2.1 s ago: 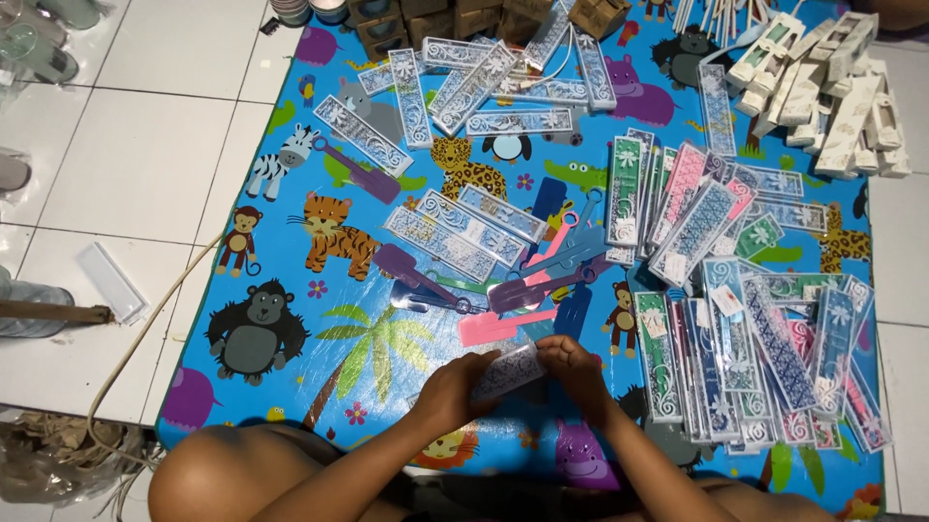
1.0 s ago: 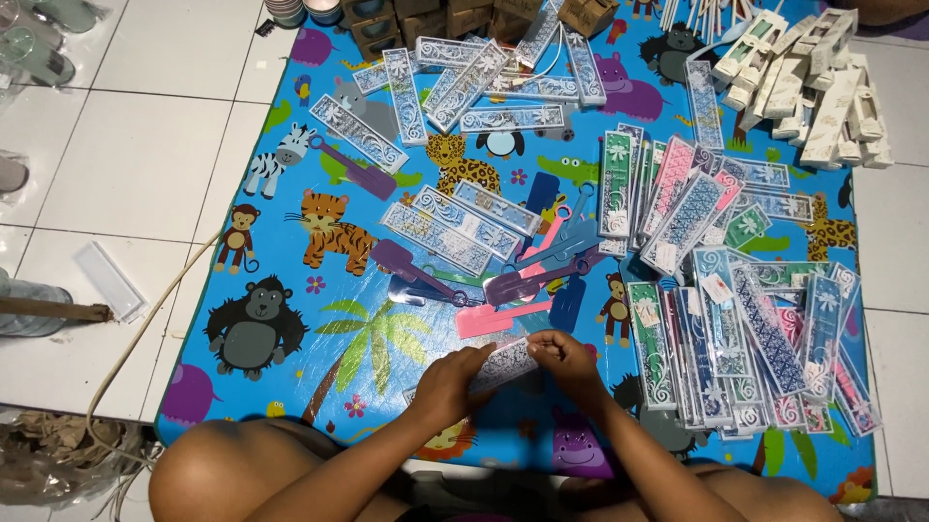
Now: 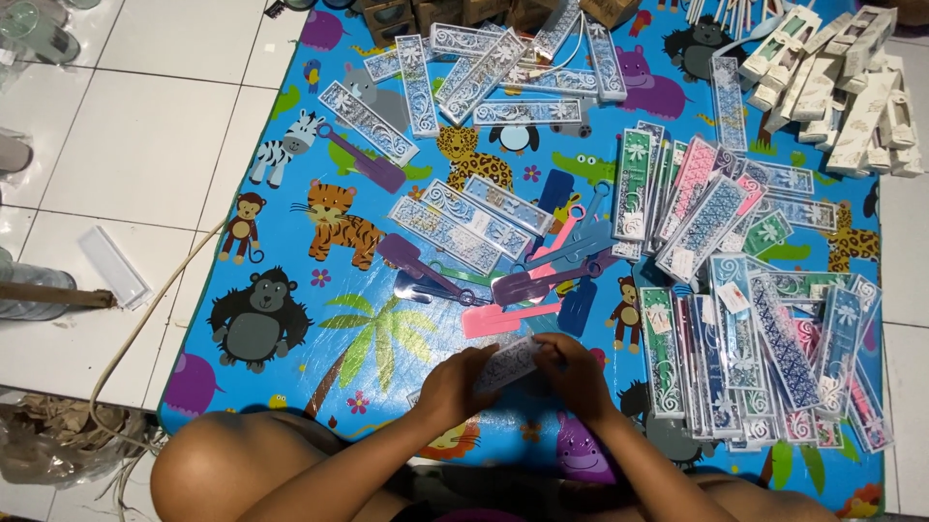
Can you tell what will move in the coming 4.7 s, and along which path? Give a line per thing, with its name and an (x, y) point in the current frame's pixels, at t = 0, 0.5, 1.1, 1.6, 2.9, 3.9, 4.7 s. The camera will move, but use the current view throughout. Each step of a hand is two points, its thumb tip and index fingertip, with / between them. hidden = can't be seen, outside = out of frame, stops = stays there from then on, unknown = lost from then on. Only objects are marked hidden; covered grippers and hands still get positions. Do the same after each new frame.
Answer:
clear patterned plastic box: (507, 364) (506, 362) (440, 299) (442, 322) (448, 334) (454, 341) (456, 344)
left hand: (496, 396)/(498, 345) (506, 377)/(504, 348) (445, 323)/(437, 313) (453, 343)/(463, 311) (469, 349)/(466, 332) (472, 352)/(472, 343) (476, 352)/(475, 341)
right hand: (540, 353)/(537, 338) (535, 349)/(538, 342) (550, 353)/(564, 319) (545, 357)/(547, 325) (544, 348)/(554, 311) (555, 348)/(555, 339) (556, 338)/(563, 313)

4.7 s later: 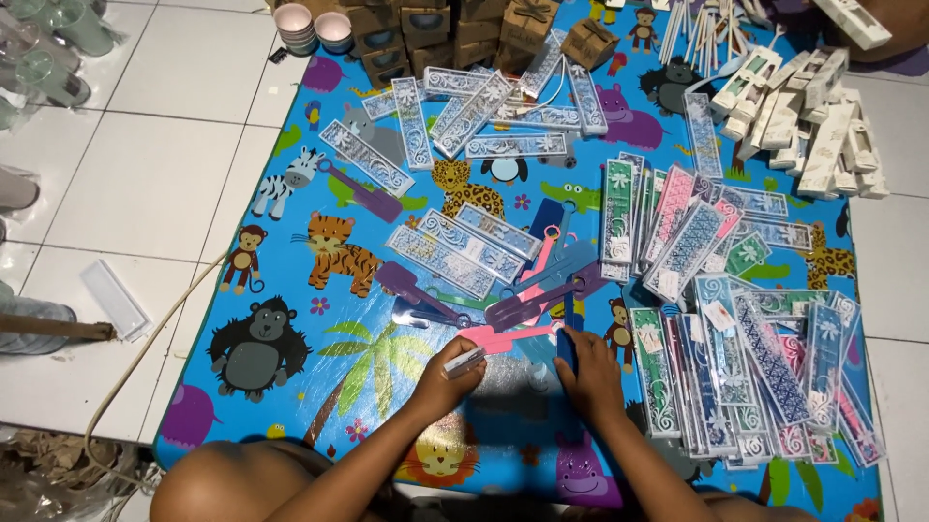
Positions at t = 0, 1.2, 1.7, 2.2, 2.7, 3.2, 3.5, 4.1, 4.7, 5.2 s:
clear patterned plastic box: (463, 362) (464, 366) (467, 367) (472, 364) (484, 359) (482, 367) (483, 372) (488, 373) (478, 366) (484, 379)
dark blue spatula: (568, 331) (559, 328) (538, 336) (555, 331) (673, 292) (611, 322) (577, 337) (580, 333) (592, 337) (580, 368)
clear swirl-patterned box: (473, 246) (473, 246) (450, 237) stops
clear floral-patterned box: (498, 232) (498, 232) (475, 220) stops
purple spatula: (531, 303) (522, 301) (502, 299) (502, 324) stops
pink spatula: (540, 262) (540, 262) (510, 276) (501, 292) stops
gray-blue spatula: (565, 265) (549, 258) (518, 248) (510, 253) stops
left hand: (482, 370)/(481, 359) (484, 372)/(478, 367) (484, 374)/(481, 368) (489, 370)/(488, 361) (490, 369)/(492, 359) (489, 377)/(491, 364) (490, 377)/(492, 368) (491, 381)/(494, 369) (481, 374)/(485, 360) (491, 381)/(490, 377)
right hand: (558, 356)/(564, 332) (555, 363)/(566, 328) (546, 366)/(545, 342) (562, 341)/(560, 334) (717, 304)/(714, 298) (662, 316)/(650, 314) (623, 322)/(613, 327) (631, 320)/(620, 324) (643, 326)/(636, 327) (627, 358)/(619, 356)

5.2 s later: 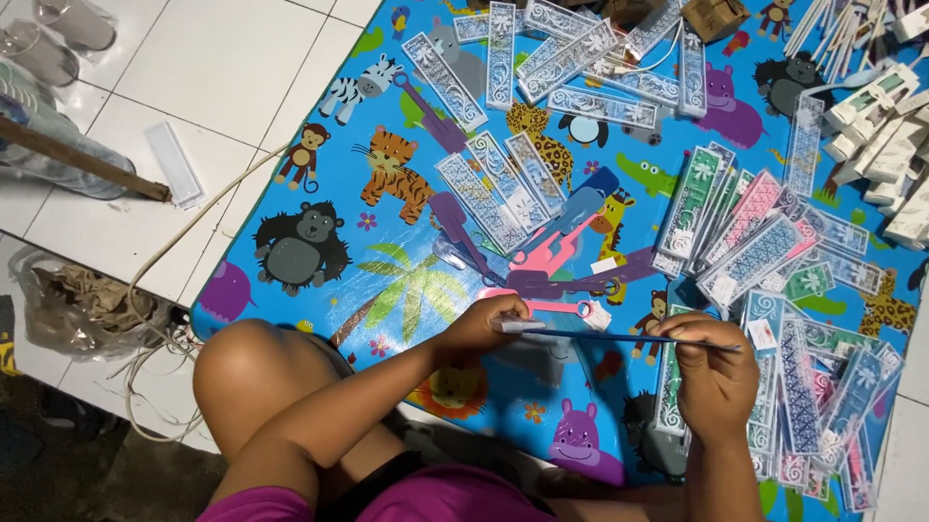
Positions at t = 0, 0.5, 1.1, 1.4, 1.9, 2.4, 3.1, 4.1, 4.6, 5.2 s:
clear patterned plastic box: (518, 326) (525, 336) (528, 343) (510, 307) (513, 305) (514, 308) (501, 285) (518, 299) (537, 303) (538, 316)
dark blue spatula: (631, 338) (623, 349) (614, 363) (638, 316) (638, 330) (612, 365) (612, 348) (650, 310) (591, 314) (580, 318)
left hand: (525, 330)/(525, 326) (517, 338)/(526, 334) (529, 347)/(532, 337) (522, 315)/(519, 315) (525, 315)/(520, 313) (522, 320)/(521, 314) (520, 302)/(521, 278) (523, 299)/(519, 263) (532, 315)/(527, 292) (533, 322)/(529, 297)
right hand: (689, 340)/(680, 336) (674, 353)/(662, 348) (661, 371)/(632, 368) (694, 333)/(690, 325) (690, 340)/(688, 337) (648, 395)/(642, 372) (654, 360)/(633, 360) (699, 319)/(691, 325) (582, 320)/(592, 310) (562, 309)/(559, 301)

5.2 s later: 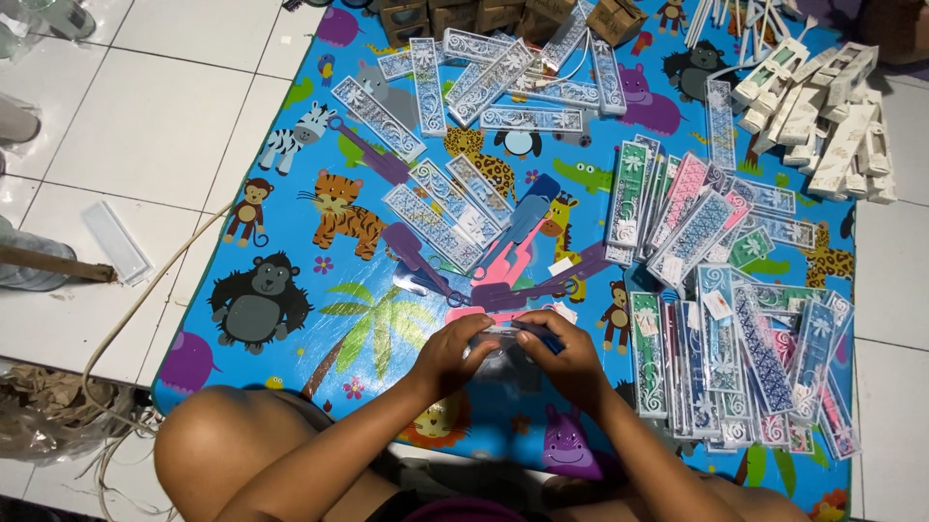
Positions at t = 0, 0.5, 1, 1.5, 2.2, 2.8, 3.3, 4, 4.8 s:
dark blue spatula: (537, 335) (540, 328) (529, 366) (525, 372) (623, 325) (579, 346) (531, 348) (524, 350) (525, 339)
left hand: (497, 346)/(487, 322) (493, 339)/(494, 340) (491, 339)/(493, 345) (488, 344)/(491, 346) (470, 344)/(489, 336) (476, 338)/(494, 333) (488, 345)/(502, 344) (484, 342)/(497, 344) (483, 340)/(495, 348)
right hand: (518, 329)/(515, 321) (527, 328)/(520, 325) (526, 355)/(514, 348) (550, 349)/(517, 354) (675, 329)/(670, 307) (615, 366)/(604, 360) (529, 348)/(521, 335) (527, 363)/(511, 347) (533, 346)/(522, 333)

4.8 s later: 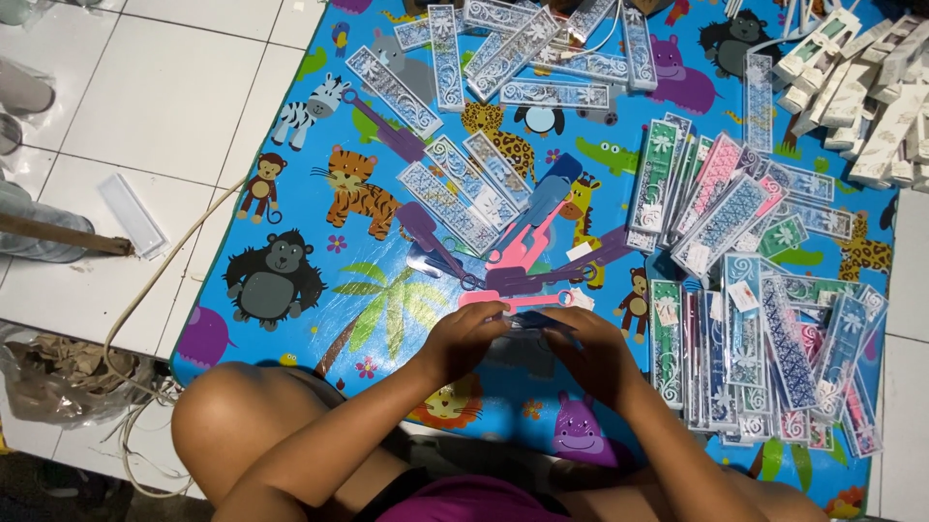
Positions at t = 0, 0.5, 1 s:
right hand: (545, 328)/(534, 315) (539, 333)/(538, 296) (547, 326)/(541, 309)

